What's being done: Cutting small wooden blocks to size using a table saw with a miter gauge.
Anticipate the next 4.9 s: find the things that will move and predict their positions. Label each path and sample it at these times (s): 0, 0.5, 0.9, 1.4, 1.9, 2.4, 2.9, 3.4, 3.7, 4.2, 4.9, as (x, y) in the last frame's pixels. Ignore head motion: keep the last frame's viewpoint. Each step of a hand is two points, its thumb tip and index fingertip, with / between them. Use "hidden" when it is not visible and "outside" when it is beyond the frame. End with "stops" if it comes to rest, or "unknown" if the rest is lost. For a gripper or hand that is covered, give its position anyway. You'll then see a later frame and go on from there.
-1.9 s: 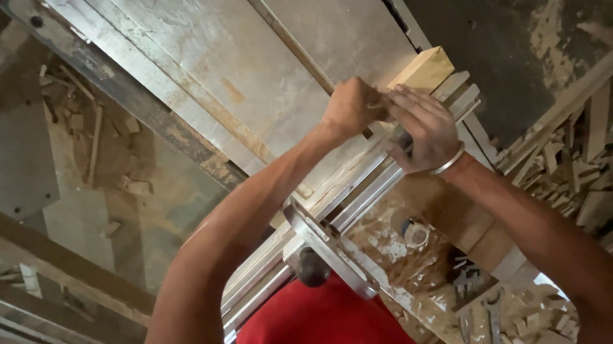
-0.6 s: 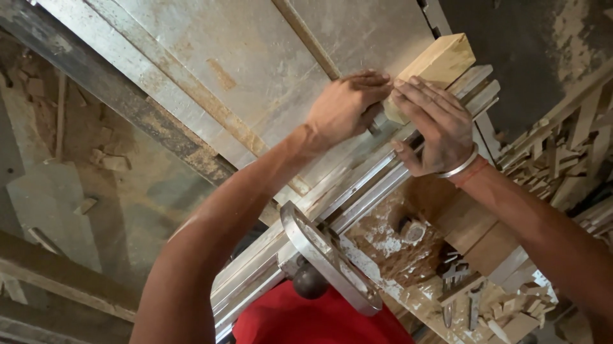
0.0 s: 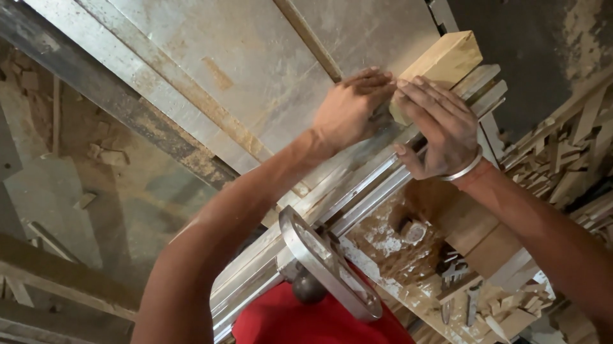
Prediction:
small pale wooden block: (438, 71) (437, 72) (435, 73) (430, 78) (428, 78) (427, 78) (426, 79) (426, 79) (426, 80) (426, 78) (433, 79)
left hand: (387, 111)/(394, 86) (385, 112)/(394, 86) (386, 113)/(392, 88) (381, 116)/(391, 89) (379, 114)/(392, 90) (383, 119)/(392, 91) (384, 120)/(392, 93) (384, 121)/(391, 94) (371, 115)/(391, 93) (358, 124)/(385, 94) (363, 129)/(385, 94)

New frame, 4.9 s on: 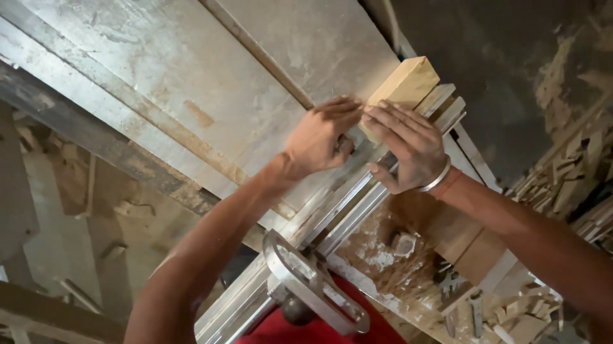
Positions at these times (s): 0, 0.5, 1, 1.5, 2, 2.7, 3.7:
small pale wooden block: (400, 93) (405, 91) (415, 92) (417, 92) (417, 93) (404, 125) hidden
metal sliding saw table with miter fence: (330, 208) (335, 205) (343, 201) (346, 202) (345, 201) (360, 211) (360, 184)
left hand: (342, 144)/(361, 110) (343, 140)/(364, 108) (346, 136)/(370, 107) (346, 134)/(368, 111) (347, 134)/(370, 104) (313, 193)/(317, 174) (297, 173)/(295, 157)
right hand: (368, 160)/(367, 114) (370, 158)/(368, 114) (370, 157)/(373, 111) (369, 160)/(375, 112) (374, 162)/(378, 113) (364, 138)/(427, 75) unknown

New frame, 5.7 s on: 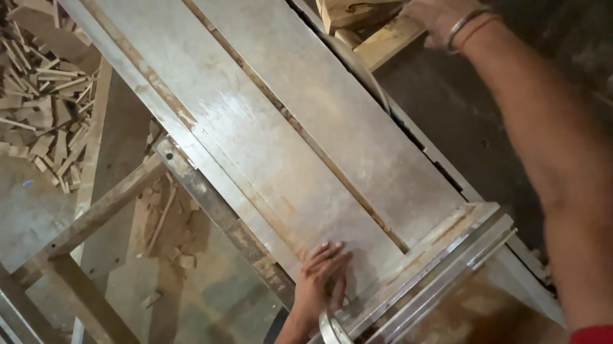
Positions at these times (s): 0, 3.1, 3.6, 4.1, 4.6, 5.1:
long notched wooden beam: (397, 38) (506, 146) (516, 145) (514, 145) (502, 155) (506, 150)
metal sliding saw table with miter fence: (421, 282) (421, 282) (421, 282) (421, 282) (377, 309) (379, 310)
left hand: (339, 276)/(348, 253) (389, 222)/(398, 214) (389, 217)/(401, 212) (389, 217)/(400, 212) (392, 230)/(401, 217) (387, 234)/(400, 223)

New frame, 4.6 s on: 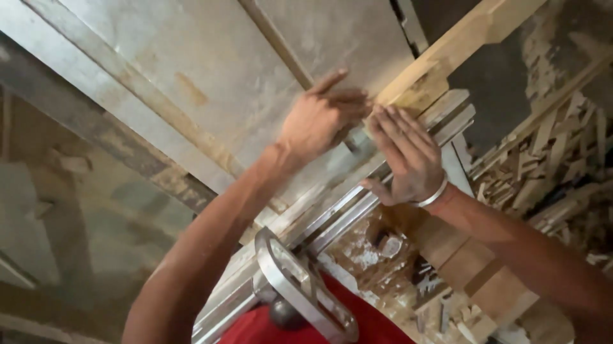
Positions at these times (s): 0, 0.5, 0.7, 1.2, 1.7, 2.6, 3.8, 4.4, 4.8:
long notched wooden beam: (474, 33) (515, 4) (515, 0) outside stops
small wooden block with dark marks: hidden hidden hidden (410, 89) (429, 92) (432, 104) (434, 100) stops
metal sliding saw table with miter fence: (330, 208) (336, 210) (335, 217) (337, 210) (358, 197) (357, 202) (340, 206) stops
left hand: (359, 126)/(372, 110) (353, 131)/(371, 117) (349, 131)/(370, 115) (350, 126)/(366, 110) (359, 123)/(375, 112) (360, 122)/(370, 117) (375, 120)/(392, 106) (370, 120)/(393, 106) (366, 120)/(390, 108)
right hand: (363, 178)/(375, 115) (365, 176)/(379, 116) (367, 176)/(378, 116) (367, 172)/(377, 114) (380, 176)/(392, 121) (386, 185)/(384, 139) (362, 176)/(380, 123) stops

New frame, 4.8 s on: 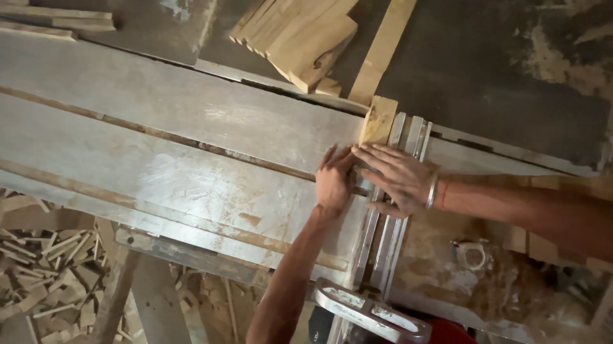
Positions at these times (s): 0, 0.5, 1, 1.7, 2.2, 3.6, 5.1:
long notched wooden beam: (383, 50) (383, 50) (383, 50) (383, 50) (383, 50) outside (374, 64)
small wooden block with dark marks: (377, 126) (376, 127) (374, 126) (372, 128) (368, 133) hidden outside
metal sliding saw table with miter fence: (377, 239) (380, 239) (376, 236) (375, 235) (376, 240) (379, 212) (356, 224)
left hand: (352, 169)/(359, 151) (353, 167)/(357, 150) (351, 167)/(355, 150) (352, 168)/(356, 155) (348, 177)/(353, 162) (308, 220)/(304, 207) (344, 179)/(323, 151)
right hand: (370, 203)/(364, 167) (369, 203)/(362, 167) (368, 201)/(362, 166) (366, 201)/(362, 167) (363, 202)/(355, 159) outside (366, 53)/(352, 54)

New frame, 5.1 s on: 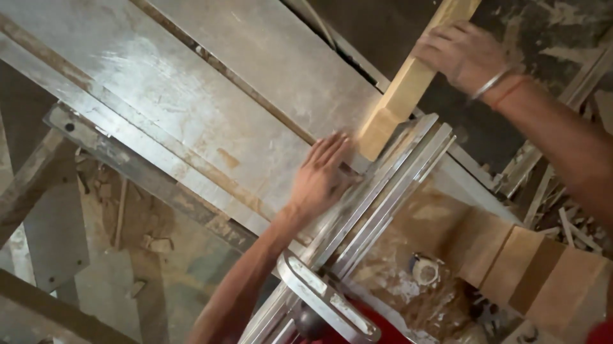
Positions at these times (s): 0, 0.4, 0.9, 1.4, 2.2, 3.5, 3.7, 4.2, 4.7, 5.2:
long notched wooden beam: (423, 65) (422, 80) (423, 74) (416, 65) (410, 65) (440, 44) (472, 48) stops
metal sliding saw table with miter fence: (359, 220) (359, 220) (359, 220) (359, 220) (331, 231) (345, 233) (345, 235) (354, 235) (359, 237) (358, 237)
left hand: (358, 176)/(348, 137) (358, 149)/(361, 129) (360, 145)/(365, 127) (364, 141)/(367, 134) (361, 143)/(362, 135) (362, 144)/(360, 133) (368, 144)/(366, 132) (376, 143)/(370, 134) (378, 144)/(370, 135) (378, 148)/(371, 136)
right hand: (435, 56)/(420, 48) (444, 63)/(431, 56) (452, 60)/(426, 50) (338, 200)/(337, 192) (325, 205)/(330, 204) (339, 213)/(342, 208) (343, 214)/(345, 209) (349, 215)/(354, 213) stops

